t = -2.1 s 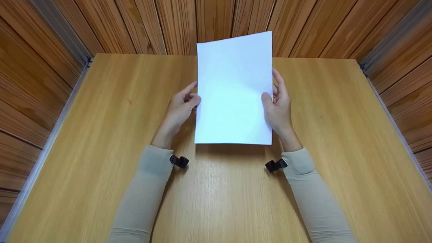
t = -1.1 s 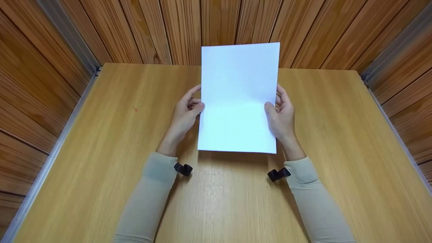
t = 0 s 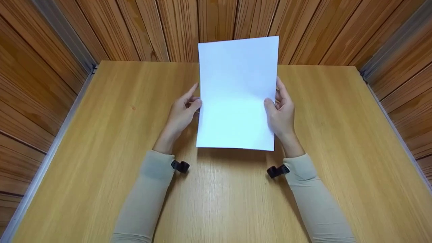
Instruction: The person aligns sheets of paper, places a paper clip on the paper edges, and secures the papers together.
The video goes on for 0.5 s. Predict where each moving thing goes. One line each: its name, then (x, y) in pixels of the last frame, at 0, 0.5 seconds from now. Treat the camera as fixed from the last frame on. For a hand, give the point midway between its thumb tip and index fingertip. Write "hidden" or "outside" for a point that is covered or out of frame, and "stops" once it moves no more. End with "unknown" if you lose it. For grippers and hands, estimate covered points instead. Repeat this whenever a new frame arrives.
left hand: (202, 92) (172, 88)

